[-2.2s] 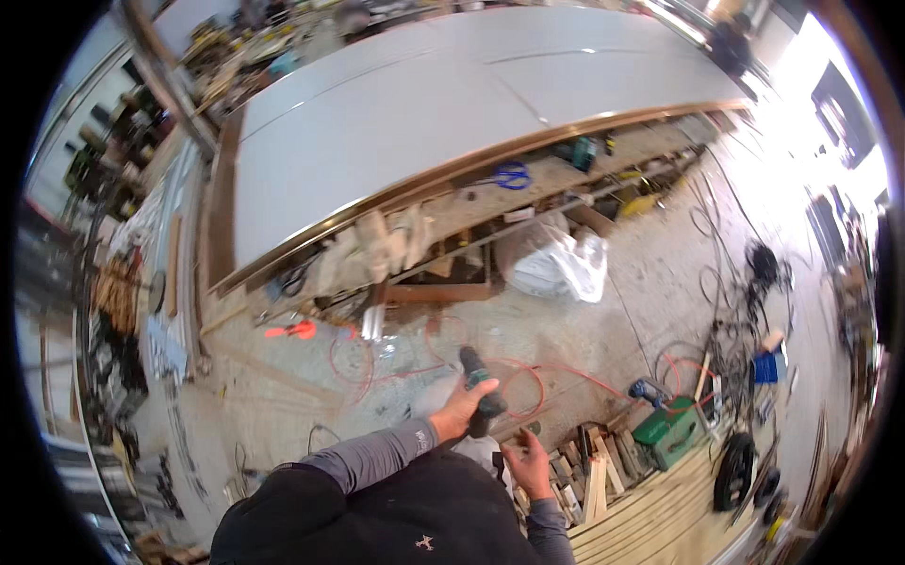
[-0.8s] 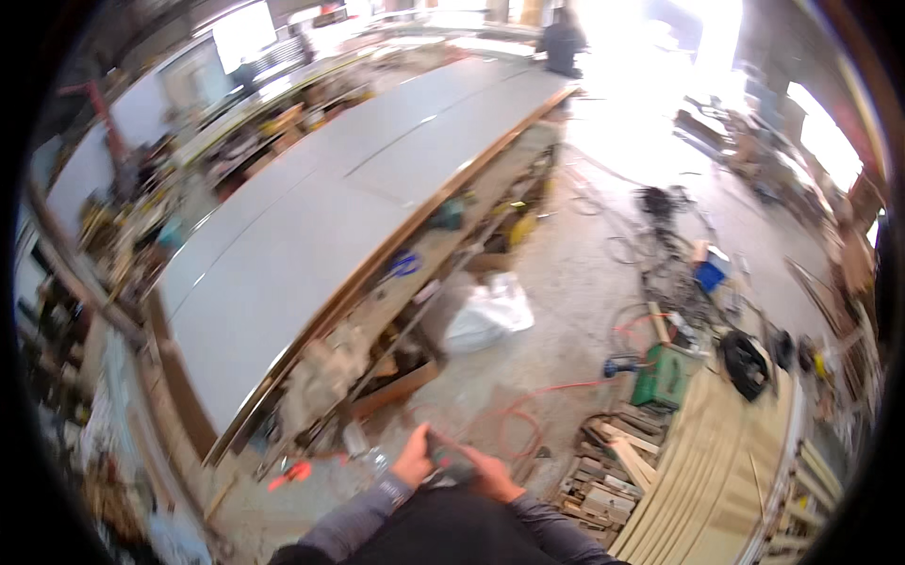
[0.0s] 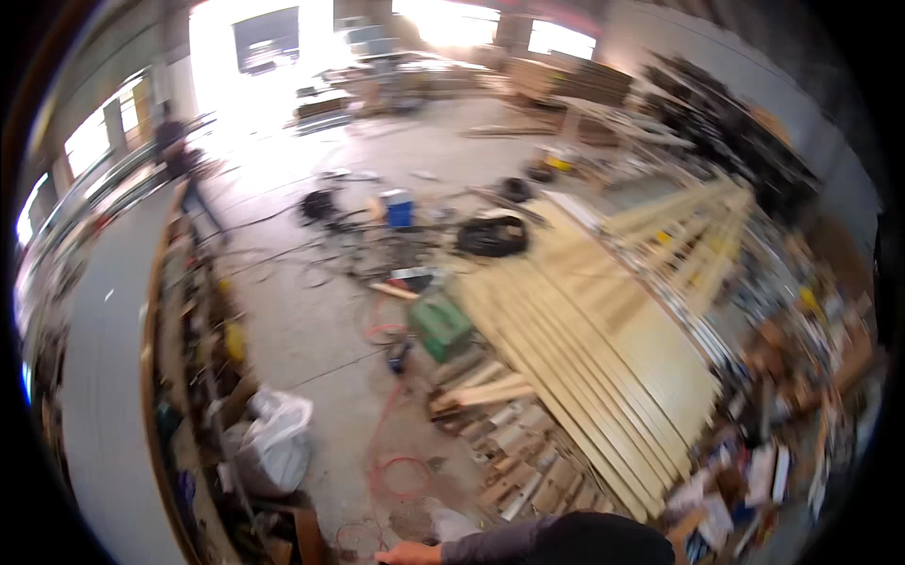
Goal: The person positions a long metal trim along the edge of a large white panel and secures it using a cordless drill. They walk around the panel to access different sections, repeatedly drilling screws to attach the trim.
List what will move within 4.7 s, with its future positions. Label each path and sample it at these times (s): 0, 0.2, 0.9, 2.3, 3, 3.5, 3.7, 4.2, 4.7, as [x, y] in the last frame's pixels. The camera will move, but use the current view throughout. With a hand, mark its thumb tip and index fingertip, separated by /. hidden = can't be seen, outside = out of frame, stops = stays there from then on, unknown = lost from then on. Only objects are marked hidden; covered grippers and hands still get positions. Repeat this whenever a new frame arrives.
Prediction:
green DCA cordless drill: [167, 420] [167, 420] [167, 420] [167, 420] [174, 426] [296, 434] [353, 464] outside outside
left hand: outside/[353, 562] outside outside outside [300, 549]/[294, 551] [281, 548]/[279, 553] [257, 531]/[260, 515] outside unknown
right hand: outside/[376, 557] outside outside [184, 434]/[173, 423] [194, 422]/[181, 408] [253, 449]/[244, 434] [286, 482]/[294, 485] outside unknown

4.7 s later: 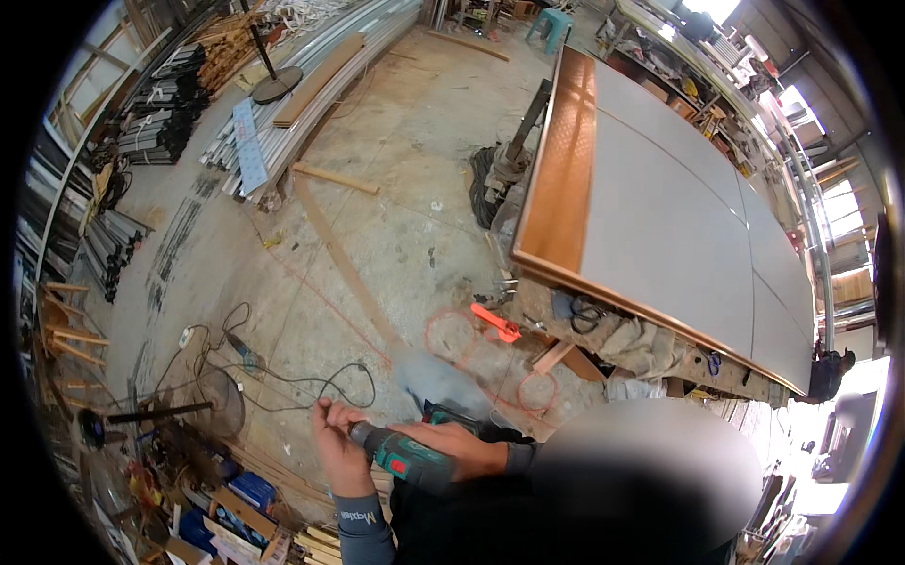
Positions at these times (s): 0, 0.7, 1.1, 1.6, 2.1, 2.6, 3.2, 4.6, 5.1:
green DCA cordless drill: [406, 458] [343, 126] [397, 42] [474, 3] [547, 3] [623, 37] [683, 84] [685, 137] [689, 140]
left hand: [318, 401]/[327, 407] [306, 126]/[311, 129] [373, 38]/[377, 40] [458, 2]/[460, 5] [549, 6]/[550, 10] [634, 48]/[630, 46] [691, 105]/[687, 101] [686, 183]/[686, 191] [659, 206]/[658, 212]
right hand: [420, 476]/[393, 424] [346, 127]/[349, 100] [400, 39]/[408, 28] outside [544, 2]/[555, 4] [620, 34]/[634, 41] [681, 81]/[692, 91] [691, 132]/[680, 131] [687, 136]/[683, 135]

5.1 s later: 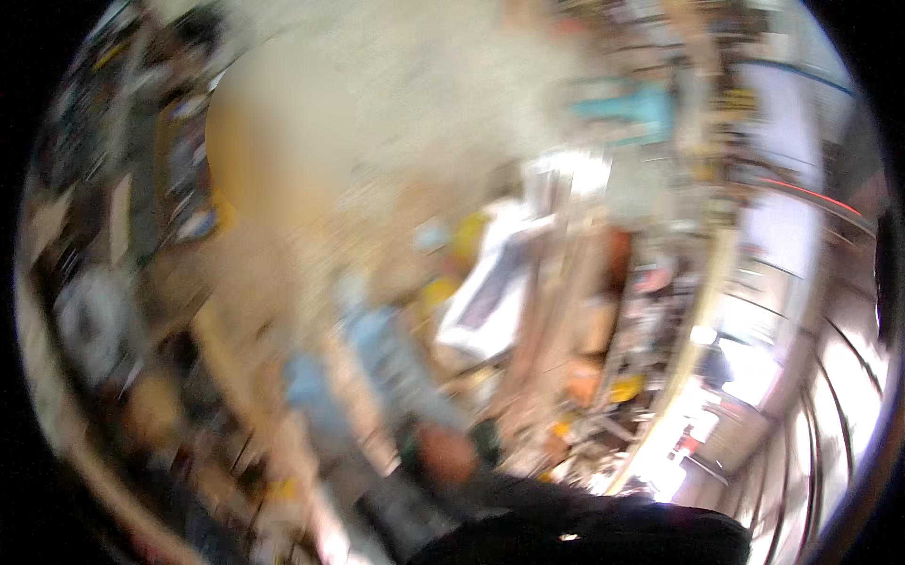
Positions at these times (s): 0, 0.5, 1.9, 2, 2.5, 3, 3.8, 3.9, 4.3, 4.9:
green DCA cordless drill: [421, 446] [478, 432] hidden hidden [361, 478] hidden hidden hidden hidden hidden
left hand: [150, 366]/[145, 366] [173, 349]/[171, 352] [270, 508]/[271, 506] [273, 532]/[274, 532] outside [114, 464]/[106, 463] [98, 464]/[108, 448] [94, 482]/[96, 454] unknown
right hand: [430, 441]/[432, 428] [428, 415]/[427, 390] [276, 507]/[245, 485] [288, 498]/[256, 473] [394, 506]/[378, 463] unknown

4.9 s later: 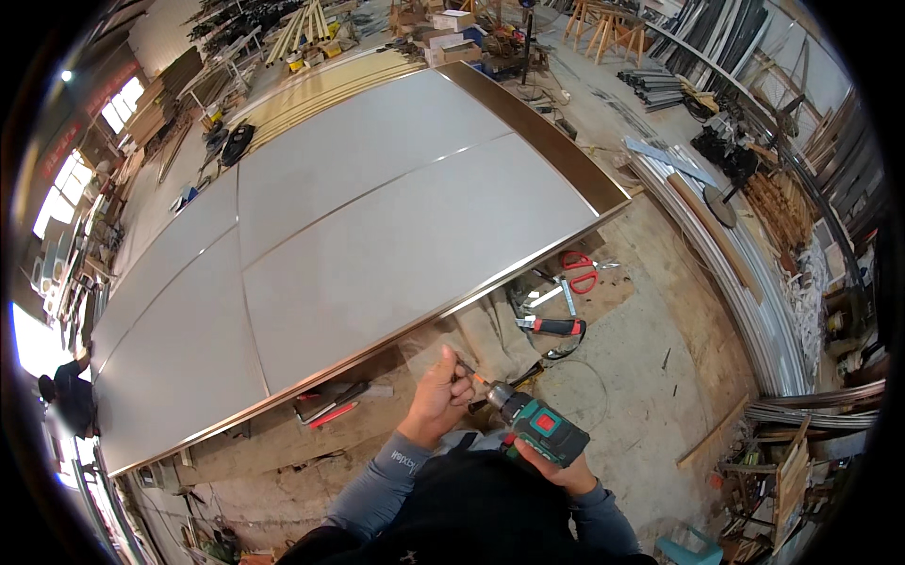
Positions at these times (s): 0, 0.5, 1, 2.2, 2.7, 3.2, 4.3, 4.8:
green DCA cordless drill: [540, 427] [542, 438] [658, 325] [634, 303] [631, 304] [619, 299] [602, 297] [612, 299]
small dark screw: [465, 369] [472, 365] [629, 240] [614, 237] [612, 236] [610, 231] [596, 227] [586, 231]
left hand: [443, 347]/[459, 363] [458, 348]/[472, 358] [551, 249]/[536, 229] [541, 247]/[539, 240] [548, 244]/[541, 240] [546, 238]/[539, 237] [545, 238]/[536, 237] [548, 248]/[542, 243]
right hand: [519, 448]/[523, 428] [516, 445]/[528, 406] [647, 323]/[639, 321] [627, 301]/[624, 299] [626, 300]/[622, 297] [617, 291]/[610, 287] [604, 285]/[593, 286] [606, 289]/[598, 289]

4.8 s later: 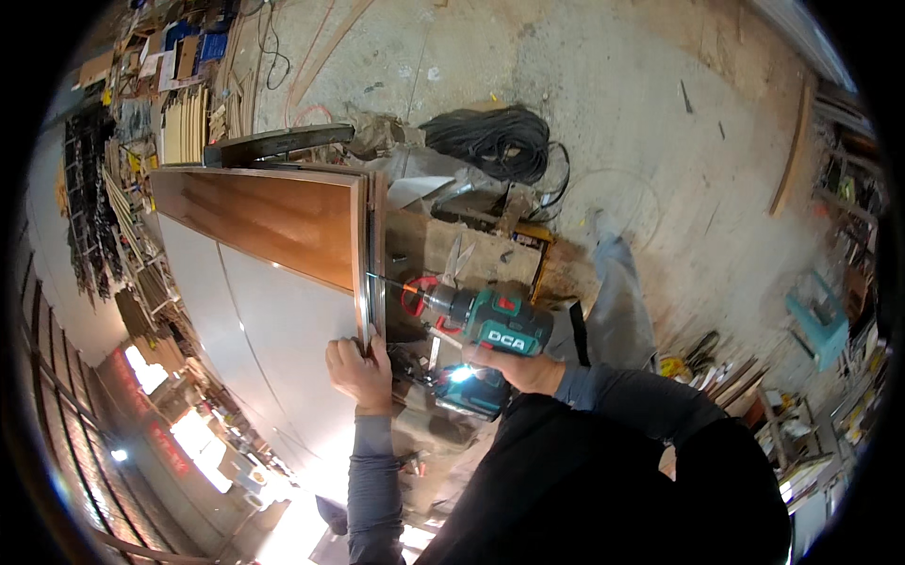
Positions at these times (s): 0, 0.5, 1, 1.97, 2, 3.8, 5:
green DCA cordless drill: [498, 333] [495, 328] [488, 325] [482, 317] [482, 318] [496, 485] [465, 505]
left hand: [373, 333]/[360, 350] [381, 339]/[366, 353] [382, 341]/[366, 357] [375, 336]/[361, 351] [375, 336]/[360, 351] [486, 470]/[484, 469] [418, 495]/[423, 494]
right hand: [469, 351]/[464, 346] [468, 350]/[464, 354] [464, 348]/[458, 349] [456, 339]/[448, 333] [454, 338]/[446, 331] [500, 497]/[478, 475] [472, 507]/[455, 503]

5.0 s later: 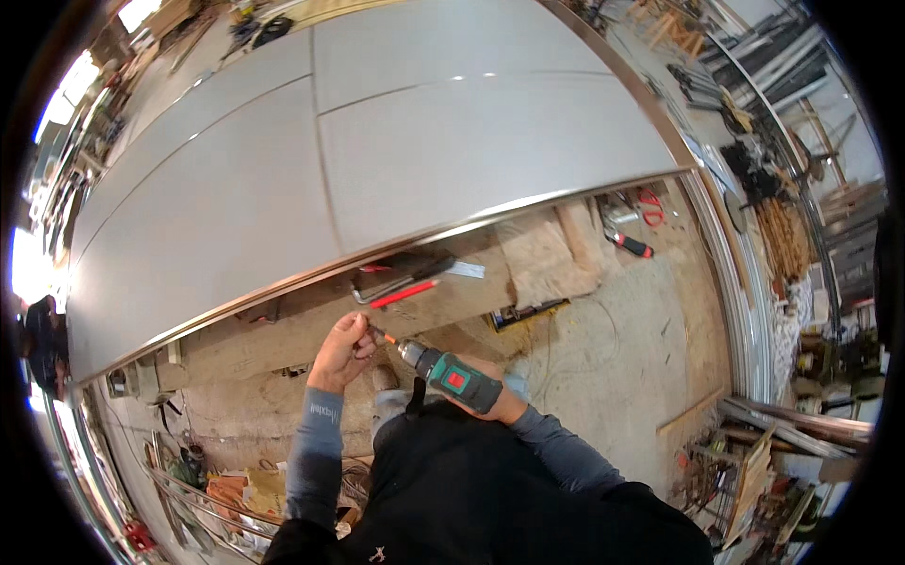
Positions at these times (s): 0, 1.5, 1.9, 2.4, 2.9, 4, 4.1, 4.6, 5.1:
green DCA cordless drill: [455, 379] [486, 304] [486, 307] [487, 310] [487, 313] [486, 309] [487, 310] [487, 305] [485, 301]
small dark screw: [373, 329] [472, 223] [483, 228] [478, 230] [472, 231] [470, 240] [469, 240] [470, 234] [470, 232]
left hand: [359, 314]/[367, 320] [460, 220]/[465, 223] [431, 229]/[422, 213] [426, 234]/[420, 223] [437, 240]/[422, 226] [429, 243]/[423, 231] stops
right hand: [449, 396]/[445, 363] [471, 294]/[463, 298] [473, 294]/[459, 304] [471, 298]/[462, 303] [470, 300]/[455, 298] [465, 305]/[458, 307] [466, 305]/[458, 307] [467, 299]/[457, 298] [468, 294]/[456, 295]

